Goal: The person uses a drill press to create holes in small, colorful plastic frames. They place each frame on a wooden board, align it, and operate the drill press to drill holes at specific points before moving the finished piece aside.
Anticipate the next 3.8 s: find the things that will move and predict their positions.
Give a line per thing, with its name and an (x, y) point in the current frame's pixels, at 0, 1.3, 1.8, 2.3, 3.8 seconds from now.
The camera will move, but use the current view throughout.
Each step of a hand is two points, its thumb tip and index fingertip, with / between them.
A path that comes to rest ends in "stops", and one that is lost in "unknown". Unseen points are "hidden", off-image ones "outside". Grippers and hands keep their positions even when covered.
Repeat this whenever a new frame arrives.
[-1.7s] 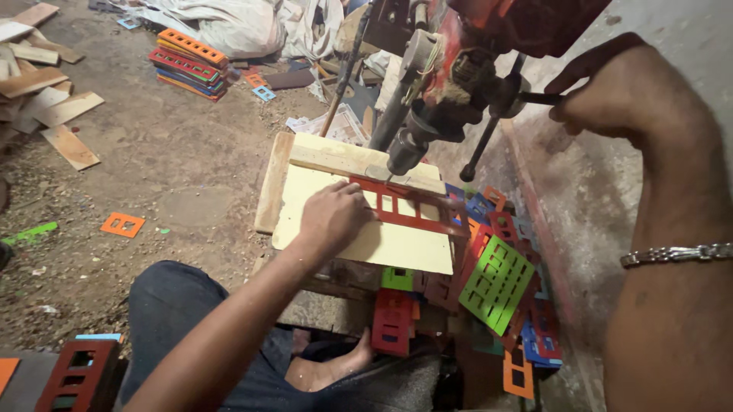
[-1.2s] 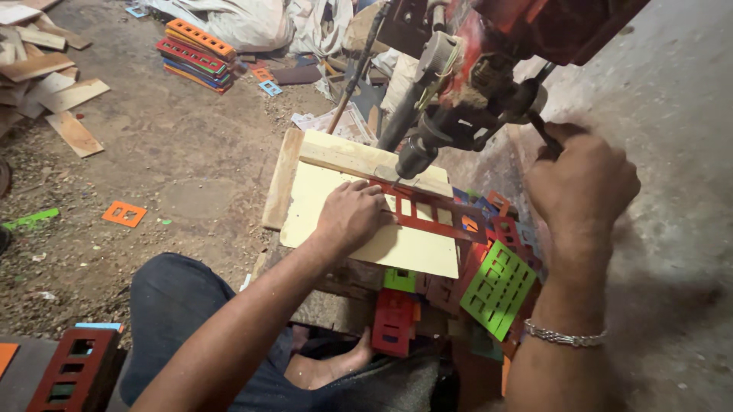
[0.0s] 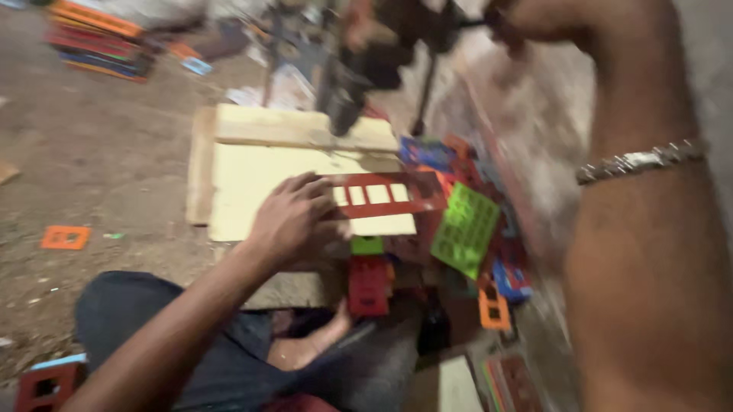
red plastic frame with cutouts: (48, 389) (48, 389) outside (170, 217) (282, 168)
left hand: (338, 234)/(333, 210) (92, 347)/(71, 334) outside (178, 281)/(151, 221) (314, 187)/(290, 176)

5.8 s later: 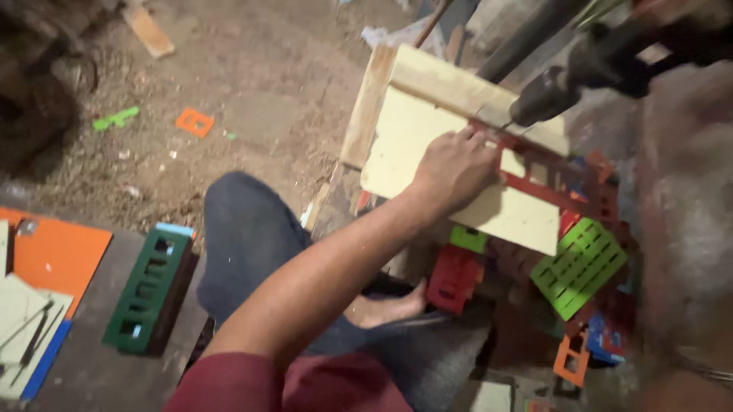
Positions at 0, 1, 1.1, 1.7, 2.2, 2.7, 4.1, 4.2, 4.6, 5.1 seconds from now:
red plastic frame with cutouts: (538, 174) (250, 132) (313, 111) (388, 118) (428, 135) (430, 135) (515, 170) stops
black drill press feed handle: hidden outside outside outside outside outside outside outside (729, 55) outside
left hand: (501, 181)/(486, 154) (330, 198)/(341, 185) (395, 204)/(414, 175) (442, 167)/(422, 142) (470, 171)/(451, 142) (473, 171)/(453, 142) (491, 181)/(469, 156) (489, 183)/(468, 156) (483, 182)/(463, 158) (488, 181)/(470, 153)

